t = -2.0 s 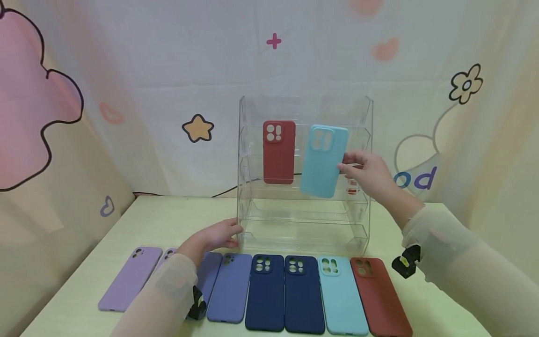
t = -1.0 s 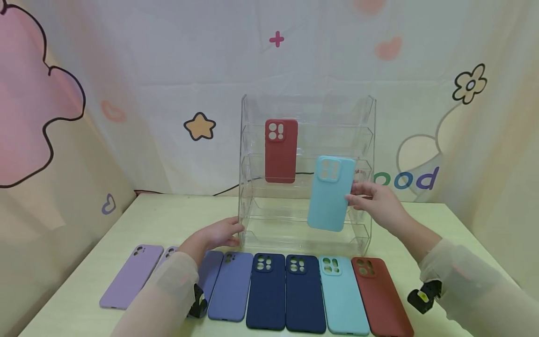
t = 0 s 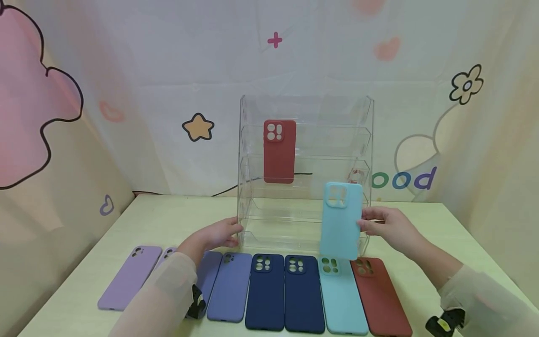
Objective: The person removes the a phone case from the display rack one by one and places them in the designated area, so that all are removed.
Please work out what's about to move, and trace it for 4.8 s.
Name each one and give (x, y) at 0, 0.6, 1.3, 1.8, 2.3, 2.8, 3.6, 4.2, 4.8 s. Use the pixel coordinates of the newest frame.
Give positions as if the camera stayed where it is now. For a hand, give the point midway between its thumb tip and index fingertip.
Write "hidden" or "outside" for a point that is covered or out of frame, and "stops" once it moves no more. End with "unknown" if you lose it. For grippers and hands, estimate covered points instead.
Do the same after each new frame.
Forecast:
light blue phone case: (341, 221) (353, 233) (370, 246) (382, 255) (393, 260) (403, 268) (414, 277) (419, 286) (420, 294)
right hand: (353, 214) (363, 225) (379, 236) (390, 243) (400, 248) (409, 255) (421, 263) (425, 267) (421, 274)

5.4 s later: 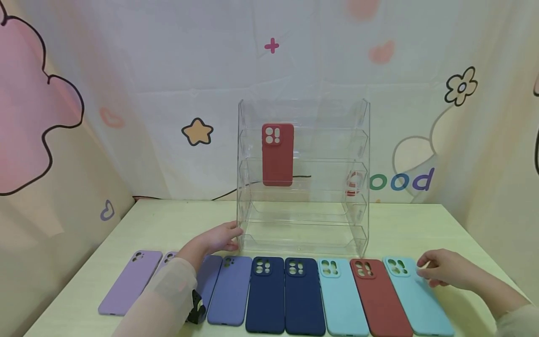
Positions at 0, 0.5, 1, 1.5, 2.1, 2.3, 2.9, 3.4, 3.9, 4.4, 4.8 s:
red phone case: (278, 154) (278, 154) (278, 154) (278, 154) (278, 154) (278, 154) (278, 154) (275, 157) (274, 156) (290, 154) (300, 172)
right hand: (410, 264) (376, 236) (349, 211) (333, 193) (310, 172) (306, 165) (297, 146) (290, 150) (289, 153) (304, 152) (313, 168)

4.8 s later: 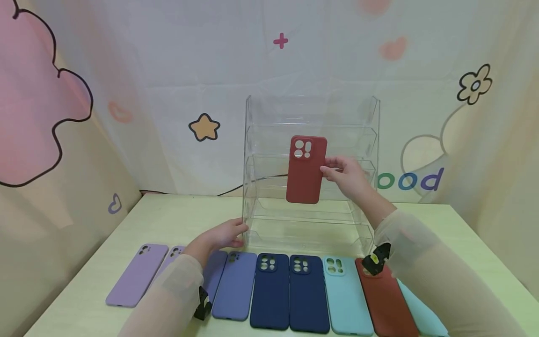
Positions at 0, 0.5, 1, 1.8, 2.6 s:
red phone case: (307, 169) (321, 184) (339, 199) (371, 209) hidden
right hand: (320, 166) (334, 179) (351, 191) (383, 202) unknown

